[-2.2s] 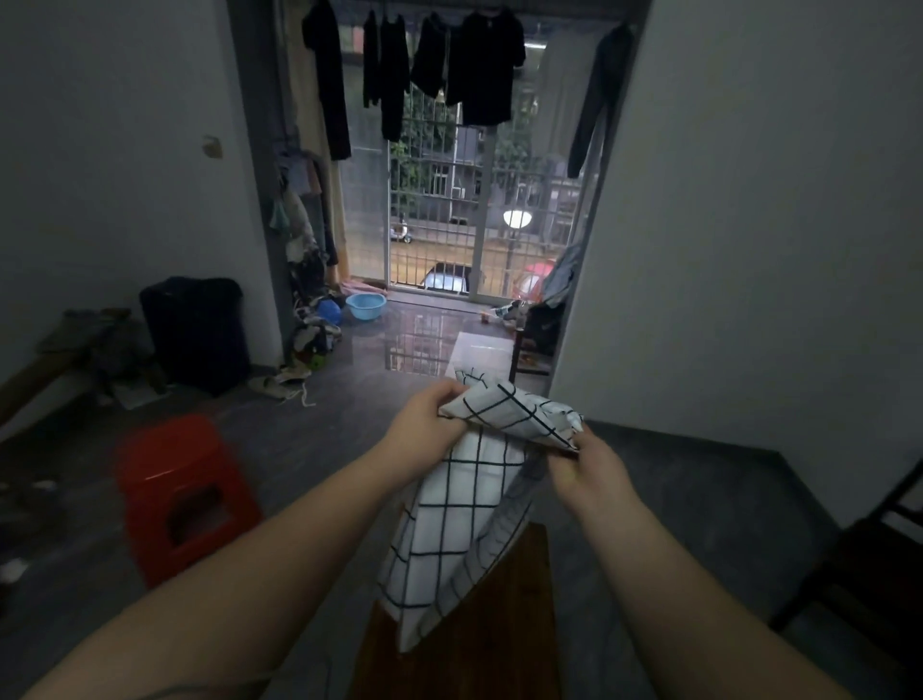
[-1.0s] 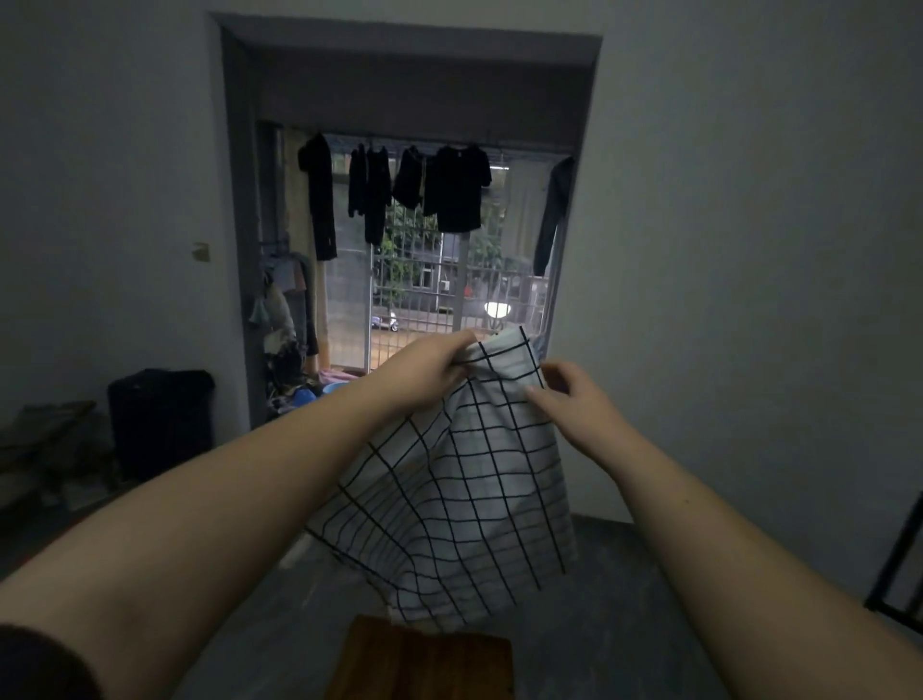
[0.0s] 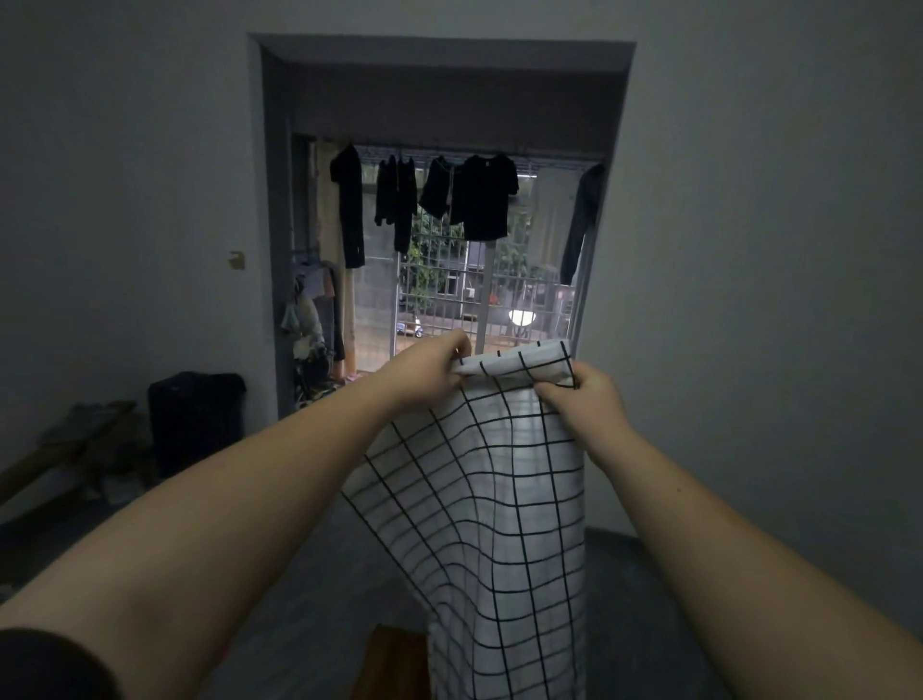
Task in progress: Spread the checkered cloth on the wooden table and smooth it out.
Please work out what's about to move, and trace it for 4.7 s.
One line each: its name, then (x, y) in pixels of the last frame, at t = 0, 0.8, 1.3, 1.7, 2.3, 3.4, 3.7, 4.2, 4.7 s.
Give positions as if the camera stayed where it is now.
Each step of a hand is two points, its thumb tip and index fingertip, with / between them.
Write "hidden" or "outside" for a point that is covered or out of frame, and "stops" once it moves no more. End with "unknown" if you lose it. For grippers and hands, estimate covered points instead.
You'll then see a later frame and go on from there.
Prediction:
white checkered cloth: (498, 520) (464, 495) (481, 498) (460, 503) (434, 507) (314, 571) (322, 574) (328, 550) (367, 531)
left hand: (465, 377)/(465, 364) (491, 350)/(488, 331) (487, 357)/(502, 332) (466, 366)/(464, 350) (415, 369)/(431, 357) (365, 425)/(377, 418) (350, 414)/(356, 409) (307, 376)/(299, 373) (284, 337)/(298, 328)
right hand: (534, 385)/(538, 375) (541, 385)/(502, 357) (548, 349)/(532, 338) (493, 355)/(488, 351) (467, 368)/(456, 366) (363, 435)/(371, 427) (378, 428)/(369, 406) (421, 410)/(411, 413) (456, 374)/(465, 368)

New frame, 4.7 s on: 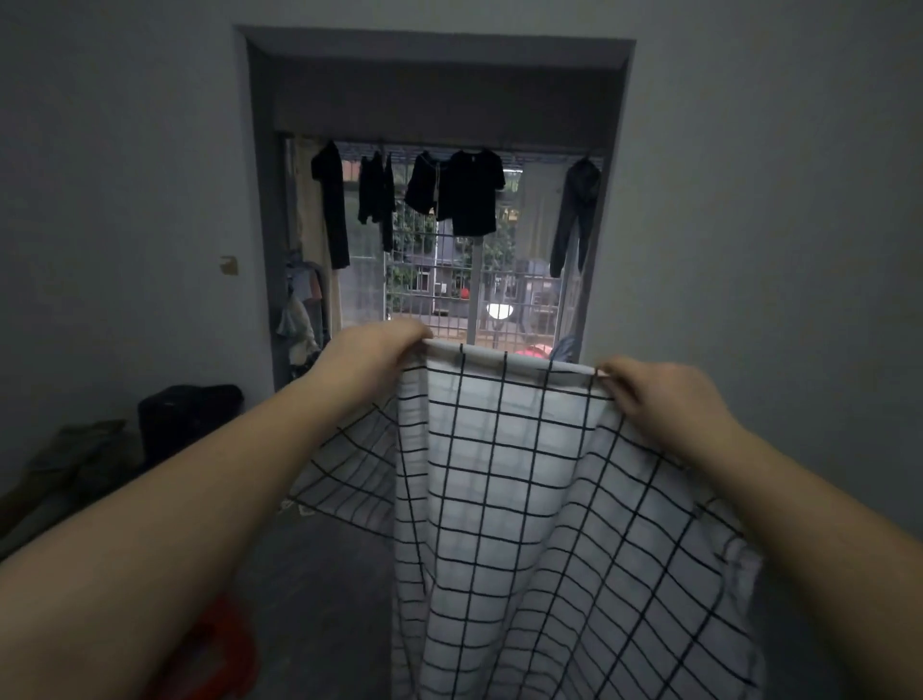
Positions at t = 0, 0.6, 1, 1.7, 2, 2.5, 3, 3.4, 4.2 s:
white checkered cloth: (534, 541) (498, 562) (505, 564) (536, 508) (523, 459) (536, 403) (526, 448) (514, 517) (523, 493)
left hand: (411, 350)/(426, 341) (412, 367)/(407, 357) (420, 405)/(417, 393) (419, 391)/(421, 389) (420, 338)/(427, 337) (426, 276)/(435, 274) (423, 334)/(430, 331) (408, 443)/(417, 445) (428, 410)/(431, 414)
right hand: (601, 379)/(602, 373) (640, 446)/(658, 442) (666, 416)/(673, 416) (622, 395)/(622, 397) (625, 355)/(619, 358) (653, 293)/(645, 296) (661, 366)/(651, 370) (651, 477)/(646, 480) (615, 448)/(612, 451)

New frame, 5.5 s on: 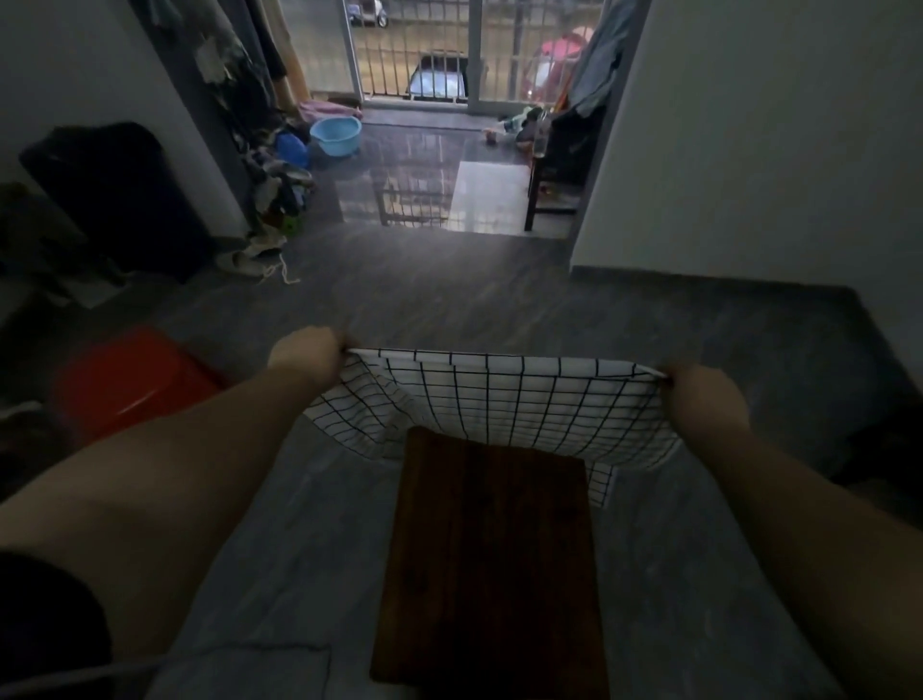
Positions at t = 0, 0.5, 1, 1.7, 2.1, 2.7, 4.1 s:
white checkered cloth: (498, 411) (495, 418) (489, 494) (474, 584) (480, 592) (483, 571) (522, 572)
left hand: (348, 352)/(353, 352) (353, 395)/(359, 395) (317, 536)/(331, 521) outside/(349, 681) outside outside outside/(609, 695)
right hand: (670, 382)/(655, 379) (661, 409)/(649, 407) (670, 582)/(664, 568) outside outside outside outside

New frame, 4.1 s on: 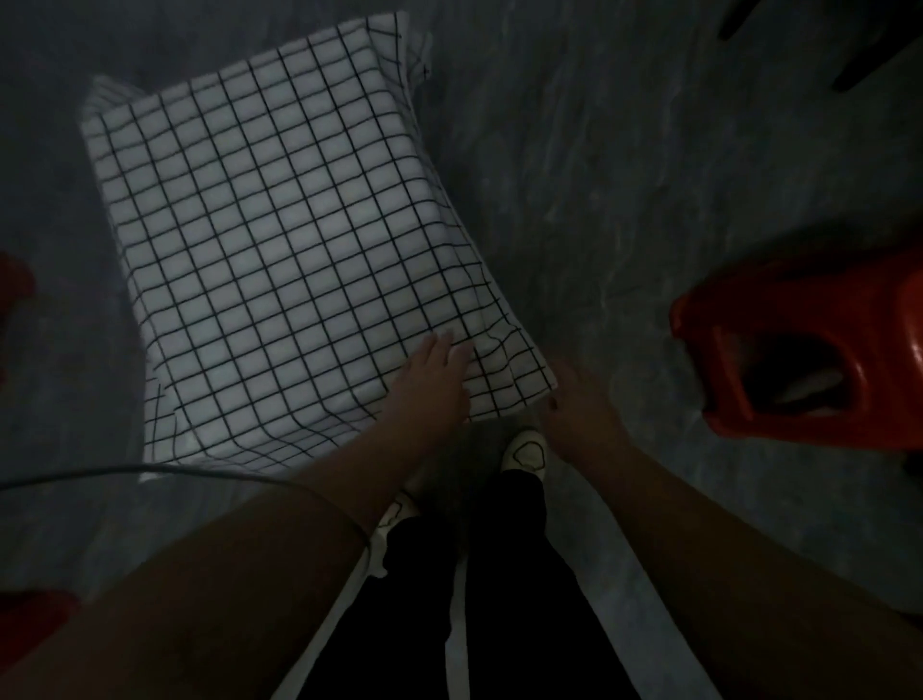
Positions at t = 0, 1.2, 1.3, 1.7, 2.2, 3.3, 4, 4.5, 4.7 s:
white checkered cloth: (288, 245) (299, 264) (304, 260) (300, 252) (278, 246) (223, 276) (256, 276) (271, 260) (272, 269)
left hand: (463, 388)/(465, 339) (480, 359)/(475, 333) (482, 361)/(474, 336) (455, 369)/(443, 310) (412, 378)/(393, 327) (149, 467)/(151, 467) (153, 446)/(171, 452) (167, 436)/(178, 443) (155, 447)/(179, 465)
right hand: (548, 396)/(550, 357) (517, 346)/(518, 335) (512, 349)/(515, 325) (478, 363)/(480, 318) (474, 359)/(474, 305) (201, 439)/(180, 407) (192, 424)/(170, 389) (185, 392)/(166, 359) (189, 425)/(171, 390)

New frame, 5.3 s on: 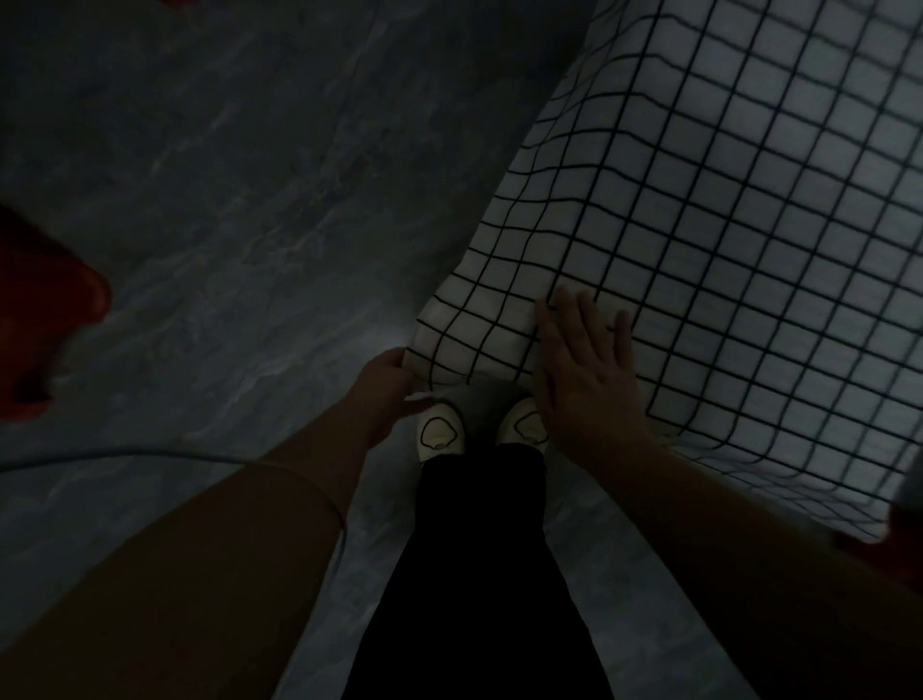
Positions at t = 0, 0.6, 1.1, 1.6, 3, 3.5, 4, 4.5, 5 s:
white checkered cloth: (750, 231) (763, 211) stops
left hand: (419, 389)/(430, 365) (438, 357)/(422, 305) (518, 360)/(511, 306) (530, 372)/(525, 293) (822, 488)/(866, 427) (805, 480)/(871, 424) outside unknown
right hand: (538, 362)/(548, 301) (533, 360)/(547, 299) (570, 384)/(592, 317) (615, 412)/(634, 332) (854, 502)/(919, 437) (849, 504)/(893, 436) outside unknown

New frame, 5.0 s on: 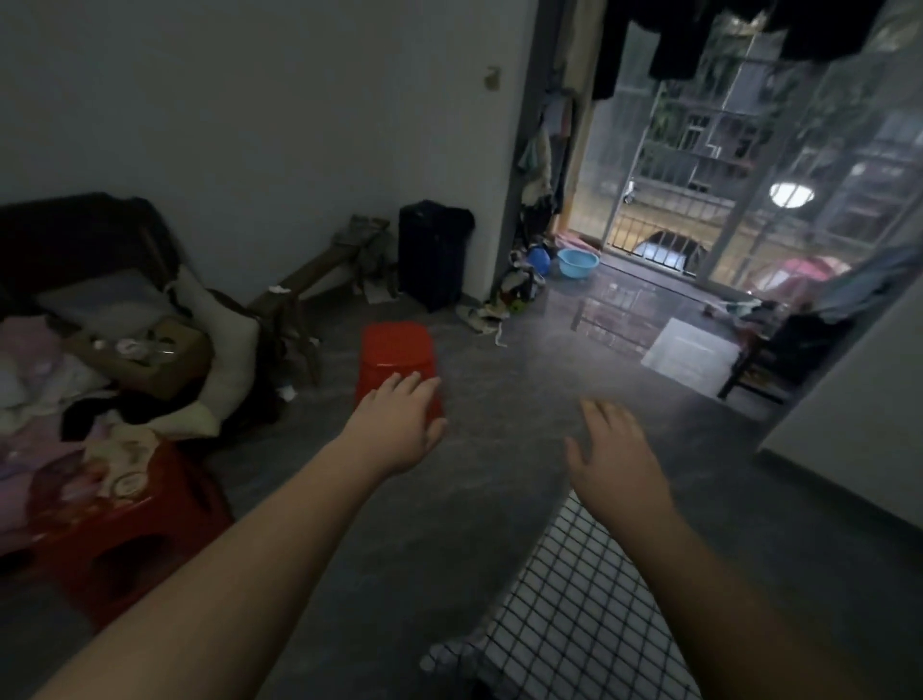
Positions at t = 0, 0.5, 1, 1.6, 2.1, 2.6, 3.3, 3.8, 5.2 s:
white checkered cloth: (584, 628) (584, 628) (584, 628) (584, 628) (584, 628) (584, 628) (584, 628) (584, 628) (624, 619)
left hand: (444, 418)/(434, 374) (317, 328)/(315, 294) (426, 278)/(428, 256) (534, 264)/(538, 256) (653, 266)/(671, 261) (757, 316)/(787, 316) (810, 392)/(840, 414) (705, 384)/(704, 403) (579, 471)/(562, 480)
right hand: (569, 435)/(587, 393) (414, 339)/(440, 312) (492, 296)/(511, 276) (567, 281)/(583, 271) (663, 285)/(688, 286) (750, 331)/(784, 338) (778, 375)/(797, 391) (675, 350)/(661, 359) (576, 468)/(565, 480)

